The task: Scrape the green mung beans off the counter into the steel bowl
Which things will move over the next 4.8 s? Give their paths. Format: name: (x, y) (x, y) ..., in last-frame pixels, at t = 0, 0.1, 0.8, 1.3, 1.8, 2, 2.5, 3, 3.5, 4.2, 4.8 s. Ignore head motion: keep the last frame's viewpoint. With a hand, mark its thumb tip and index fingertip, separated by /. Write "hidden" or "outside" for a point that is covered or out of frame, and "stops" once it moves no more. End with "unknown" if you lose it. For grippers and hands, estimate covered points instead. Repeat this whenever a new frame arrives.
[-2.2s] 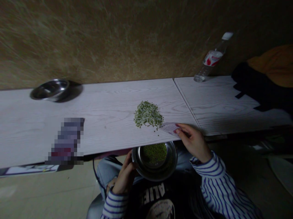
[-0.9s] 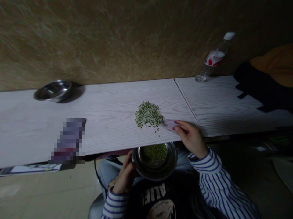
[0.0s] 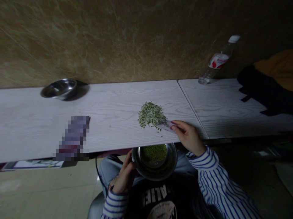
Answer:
steel bowl of mung beans: (154, 160) (154, 160) (153, 160) (153, 160) (153, 160) (152, 160) (153, 160) (157, 160) (155, 161) (144, 160) (157, 171)
clear plastic protractor: (167, 126) (166, 125) (162, 123) (159, 122) (155, 125) (156, 128) (156, 131) (163, 129) (152, 138) (163, 135) (178, 140)
left hand: (137, 162)/(137, 148) (137, 162)/(137, 148) (136, 162)/(135, 148) (136, 162)/(136, 148) (135, 162)/(134, 149) (135, 162)/(134, 149) (136, 162)/(135, 148) (141, 162)/(140, 148) (138, 164)/(137, 149) (133, 167)/(129, 153) (141, 179)/(139, 164)
right hand: (172, 127)/(169, 122) (172, 126)/(169, 122) (168, 124)/(164, 120) (166, 124)/(162, 120) (164, 125)/(159, 122) (163, 126)/(158, 123) (164, 127)/(159, 126) (172, 131)/(168, 127) (161, 138)/(155, 134) (174, 137)/(169, 131) (187, 144)/(184, 137)

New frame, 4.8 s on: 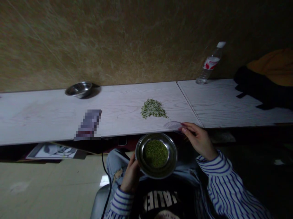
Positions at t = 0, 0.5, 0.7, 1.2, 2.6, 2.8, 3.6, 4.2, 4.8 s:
steel bowl of mung beans: (157, 156) (155, 153) (155, 152) (156, 148) (158, 147) (158, 148) stops
clear plastic protractor: (174, 127) (178, 124) (176, 116) (162, 99) (158, 109) (159, 109) (164, 96) (164, 100) (163, 103)
left hand: (142, 161)/(141, 150) (142, 158)/(141, 150) (141, 156)/(140, 147) (142, 152)/(141, 143) (145, 149)/(142, 141) (146, 149)/(142, 141) unknown
right hand: (182, 128)/(180, 124) (186, 127)/(184, 122) (182, 119)/(180, 114) (167, 99)/(165, 98) (160, 106)/(157, 106) (159, 105)/(156, 105) (165, 95)/(166, 94) (164, 100)/(165, 98) (162, 103)/(163, 102)

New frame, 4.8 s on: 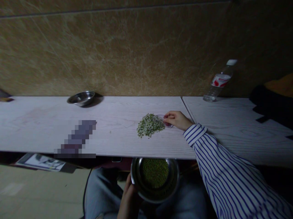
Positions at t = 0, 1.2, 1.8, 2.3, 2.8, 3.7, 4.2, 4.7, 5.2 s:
steel bowl of mung beans: (155, 179) (157, 180) (158, 180) (157, 180) (158, 181) (159, 182) (162, 183) stops
clear plastic protractor: (163, 120) (165, 120) (163, 124) (158, 119) (153, 122) (172, 127) (179, 135) (177, 138) (175, 144)
right hand: (162, 121)/(164, 119) (165, 120)/(167, 118) (162, 124)/(165, 122) (158, 120)/(158, 118) (155, 122)/(153, 120) (171, 126)/(171, 123) (180, 132)/(181, 130) (180, 138)/(181, 135) (179, 144)/(179, 140)

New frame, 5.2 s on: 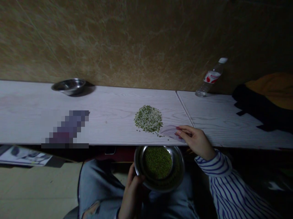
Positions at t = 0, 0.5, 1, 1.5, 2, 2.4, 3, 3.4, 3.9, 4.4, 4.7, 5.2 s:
steel bowl of mung beans: (159, 168) (159, 167) (158, 167) (158, 167) (157, 166) (155, 166) stops
clear plastic protractor: (172, 132) (170, 135) (171, 133) (170, 133) (168, 132) (167, 131) (165, 128) (165, 129) (164, 127) (163, 128) stops
left hand: (144, 173)/(142, 159) (144, 173)/(142, 159) (143, 173)/(141, 160) (142, 172)/(140, 159) (141, 172)/(138, 158) (140, 171)/(137, 157) stops
right hand: (176, 131)/(176, 129) (177, 136)/(176, 133) (176, 132)/(174, 129) (175, 133)/(174, 130) (173, 132)/(171, 129) (172, 130)/(170, 127) (171, 128)/(168, 125) (171, 128)/(168, 126) (171, 128)/(167, 125) (170, 128)/(166, 126) stops

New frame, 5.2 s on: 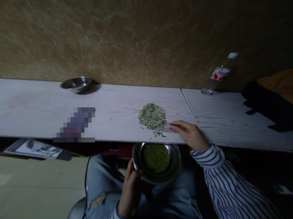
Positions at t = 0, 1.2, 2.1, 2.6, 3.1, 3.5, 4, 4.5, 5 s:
steel bowl of mung beans: (157, 162) (157, 163) (157, 162) (159, 162) (155, 162) (155, 162) (148, 161) stops
clear plastic protractor: (165, 128) (164, 129) (171, 128) (165, 135) (159, 134) (156, 136) (154, 133) (162, 129) (158, 126)
left hand: (142, 168)/(140, 154) (142, 168)/(140, 155) (141, 167)/(139, 154) (145, 169)/(142, 155) (140, 168)/(136, 153) (140, 168)/(136, 154) (134, 168)/(131, 154) stops
right hand: (172, 127)/(169, 126) (171, 127)/(166, 126) (177, 129)/(174, 126) (173, 136)/(170, 132) (166, 133)/(163, 129) (163, 136)/(160, 132) (160, 132)/(157, 128) (166, 128)/(164, 125) (163, 127)/(161, 123)

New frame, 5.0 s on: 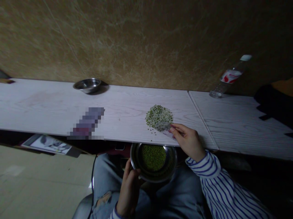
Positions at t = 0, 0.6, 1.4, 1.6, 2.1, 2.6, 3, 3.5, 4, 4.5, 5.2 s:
steel bowl of mung beans: (153, 162) (152, 161) (149, 161) (149, 161) (148, 161) (150, 162) (153, 164) (157, 169) (162, 170) (160, 167) (159, 166)
clear plastic protractor: (165, 128) (161, 127) (156, 126) (160, 129) (157, 127) (152, 135) (156, 137) (173, 130) (184, 130) (185, 128) (163, 126)
left hand: (139, 168)/(137, 155) (138, 168)/(135, 155) (134, 167)/(132, 154) (134, 167)/(132, 154) (133, 168)/(131, 153) (133, 168)/(132, 154) (136, 170)/(134, 156) (143, 174)/(141, 163) (145, 172)/(144, 160) (144, 169)/(142, 156) (144, 166)/(141, 155)
right hand: (171, 129)/(168, 125) (167, 128)/(164, 124) (163, 127)/(160, 123) (166, 130)/(163, 126) (164, 128)/(160, 124) (159, 133)/(155, 130) (162, 136)/(158, 133) (181, 132)/(179, 128) (191, 130)/(188, 126) (190, 128)/(187, 124) (170, 126)/(165, 123)

